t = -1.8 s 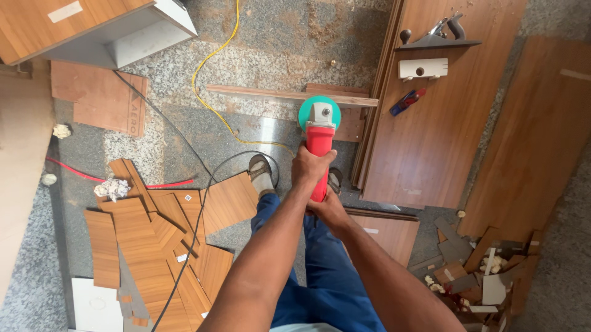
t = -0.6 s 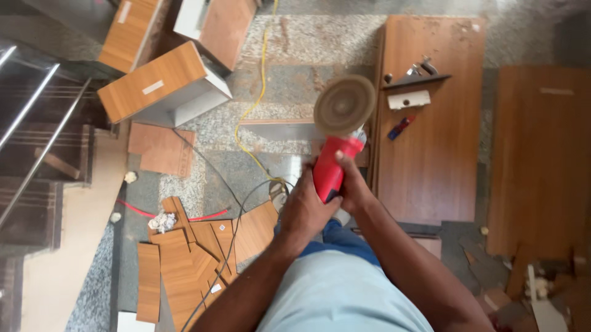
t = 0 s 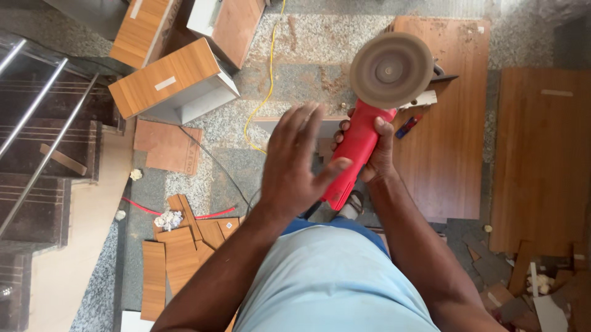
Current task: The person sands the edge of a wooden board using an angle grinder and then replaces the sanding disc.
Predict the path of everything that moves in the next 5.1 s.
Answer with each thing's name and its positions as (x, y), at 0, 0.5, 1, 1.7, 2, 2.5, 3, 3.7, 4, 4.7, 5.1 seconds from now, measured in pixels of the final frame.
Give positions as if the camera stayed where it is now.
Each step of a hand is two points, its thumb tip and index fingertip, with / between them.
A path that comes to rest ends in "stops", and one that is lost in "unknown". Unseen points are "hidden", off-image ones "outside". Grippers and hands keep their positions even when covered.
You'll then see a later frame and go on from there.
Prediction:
red angle grinder: (358, 143) (353, 143) (369, 153) (357, 153) (356, 157) (356, 139) (352, 78) (350, 132) (345, 155) (334, 179) (327, 168)
worn tan sanding disc: (391, 70) (373, 79) (390, 79) (378, 74) (377, 76) (381, 59) (380, 36) (379, 76) (370, 94) (355, 129) (361, 124)
small metal lock nut: (389, 70) (372, 79) (388, 80) (377, 74) (379, 68) (381, 59) (380, 67) (378, 77) (369, 95) (353, 129) (359, 124)
left hand: (347, 162)/(320, 111) (391, 187)/(350, 86) (394, 175)/(370, 87) (398, 164)/(384, 82) (399, 159)/(385, 78) (392, 121)/(366, 58) (354, 120)/(330, 76) (351, 169)/(332, 126) (342, 127)/(326, 123) (370, 107)/(362, 100) (357, 102)/(341, 108)
right hand: (378, 119)/(350, 110) (369, 125)/(345, 119) (403, 127)/(367, 61) (370, 122)/(350, 105) (368, 122)/(348, 106) (380, 108)/(352, 102) (371, 54)/(357, 51) (363, 109)/(363, 97) (355, 122)/(351, 111) (341, 157)/(335, 139) (343, 146)/(344, 132)

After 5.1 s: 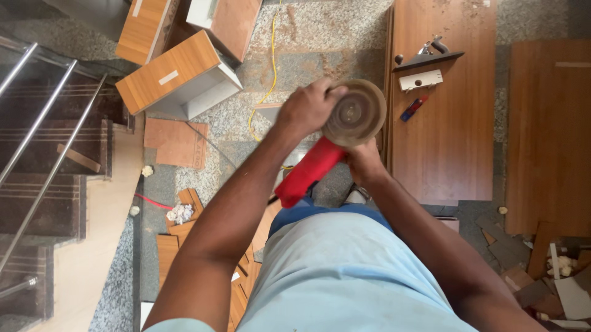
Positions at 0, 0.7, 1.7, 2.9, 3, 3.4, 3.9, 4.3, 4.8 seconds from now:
red angle grinder: (320, 159) (303, 193) (302, 189) (304, 189) (306, 188) (307, 191) (326, 152) (321, 159) (316, 162)
worn tan sanding disc: (353, 113) (331, 146) (331, 135) (331, 136) (332, 135) (332, 133) (360, 91) (360, 102) (354, 112)
small metal lock nut: (351, 113) hidden (329, 135) (329, 136) (330, 134) (333, 134) (358, 90) (360, 100) (355, 103)
left hand: (346, 90)/(332, 98) (364, 112)/(343, 115) (317, 125)/(310, 118) (328, 147)/(314, 136) (329, 148)/(318, 134) (336, 147)/(330, 122) (359, 118)/(347, 81) (359, 119)/(357, 89) (357, 116)/(354, 87)
right hand: (335, 135)/(337, 122) (315, 167)/(314, 150) (316, 161)/(309, 151) (317, 159)/(309, 148) (316, 159)/(309, 147) (316, 156)/(311, 140) (337, 120)/(332, 110) (336, 131)/(334, 115) (331, 136)/(328, 123)

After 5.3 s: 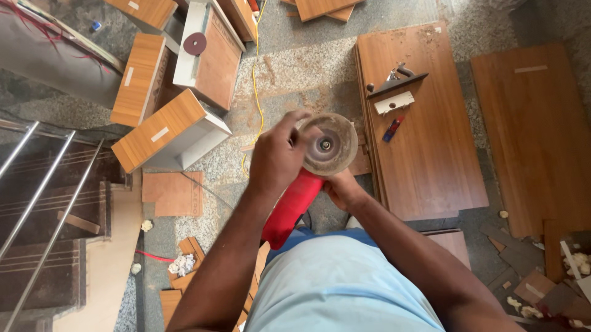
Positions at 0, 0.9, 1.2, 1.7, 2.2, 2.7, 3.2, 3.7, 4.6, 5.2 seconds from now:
worn tan sanding disc: (326, 144) (302, 119) (256, 139) (283, 145) (286, 149) (288, 147) (285, 154) (282, 161) hidden hidden
reddish-brown sanding disc: hidden (333, 141) (326, 142) (326, 142) (328, 143) (324, 144) (318, 147) (290, 131) (253, 136) (323, 147)
left hand: (319, 139)/(306, 120) (322, 154)/(289, 105) (281, 163)/(243, 123) (292, 179)/(277, 129) (289, 146)/(276, 133) (303, 142)/(295, 136) (291, 139)/(290, 139) (261, 133)/(266, 135) (236, 139)/(230, 130) (302, 133)/(300, 123)

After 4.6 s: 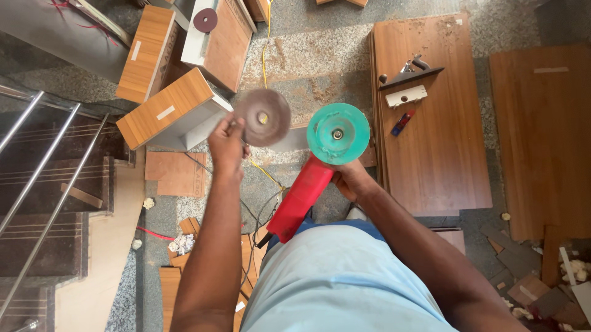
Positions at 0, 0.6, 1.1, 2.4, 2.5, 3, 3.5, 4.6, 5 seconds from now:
reddish-brown sanding disc: (263, 118) (335, 132) (333, 129) (326, 130) (326, 132) (328, 130) (327, 131) (328, 131) (332, 127)
left hand: (246, 120)/(240, 110) (314, 116)/(312, 106) (314, 113)/(308, 100) (347, 170)/(302, 95) (347, 167)/(305, 93) (311, 138)/(317, 129) (324, 140)/(321, 120) (330, 147)/(332, 121) (334, 144)/(336, 118)

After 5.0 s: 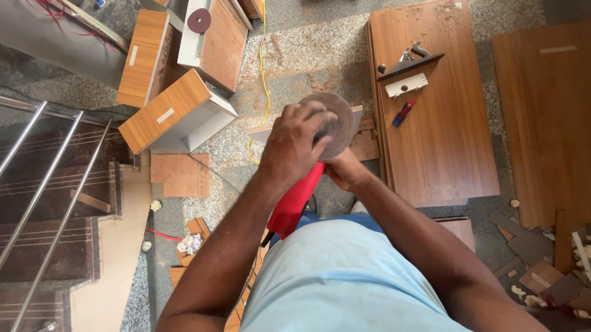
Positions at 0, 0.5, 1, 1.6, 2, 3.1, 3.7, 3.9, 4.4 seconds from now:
left hand: (328, 142)/(328, 116) (331, 137)/(323, 110) (331, 134)/(324, 118) (352, 160)/(344, 132) (334, 133)/(314, 107) (350, 153)/(317, 75) (357, 152)/(346, 109) (335, 113)/(324, 101) (364, 139)/(349, 105)
right hand: (310, 152)/(307, 138) (312, 151)/(310, 135) (311, 152)/(309, 138) (317, 150)/(311, 136) (315, 147)/(312, 132) (315, 146)/(311, 133) (309, 146)/(307, 140) (309, 148)/(306, 134) (318, 142)/(312, 135)

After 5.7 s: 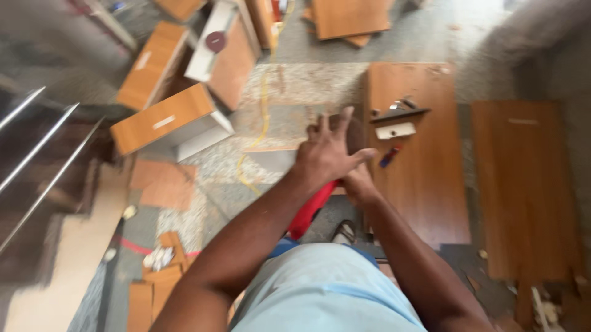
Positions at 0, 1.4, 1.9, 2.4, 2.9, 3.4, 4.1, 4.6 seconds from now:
red angle grinder: (319, 192) (326, 164) (319, 168) (318, 169) (314, 178) (309, 182) (299, 149) (293, 196)
reddish-brown sanding disc: (346, 136) (327, 125) (339, 127) (333, 123) (313, 136) (325, 137) (329, 79) hidden
small metal lock nut: hidden hidden (333, 132) (330, 124) (325, 131) (320, 138) hidden hidden
left hand: (369, 159)/(346, 110) (298, 73)/(318, 108) (328, 67)/(326, 97) (270, 62)/(301, 88) (284, 93)/(302, 121) (303, 90)/(311, 119) (297, 138)/(312, 129) (304, 198)/(303, 197)
right hand: (327, 162)/(326, 150) (317, 141)/(343, 100) (324, 150)/(332, 109) (320, 145)/(332, 112) (307, 160)/(321, 123) (310, 167)/(317, 134) (316, 154)/(309, 126) (302, 242)/(304, 218)

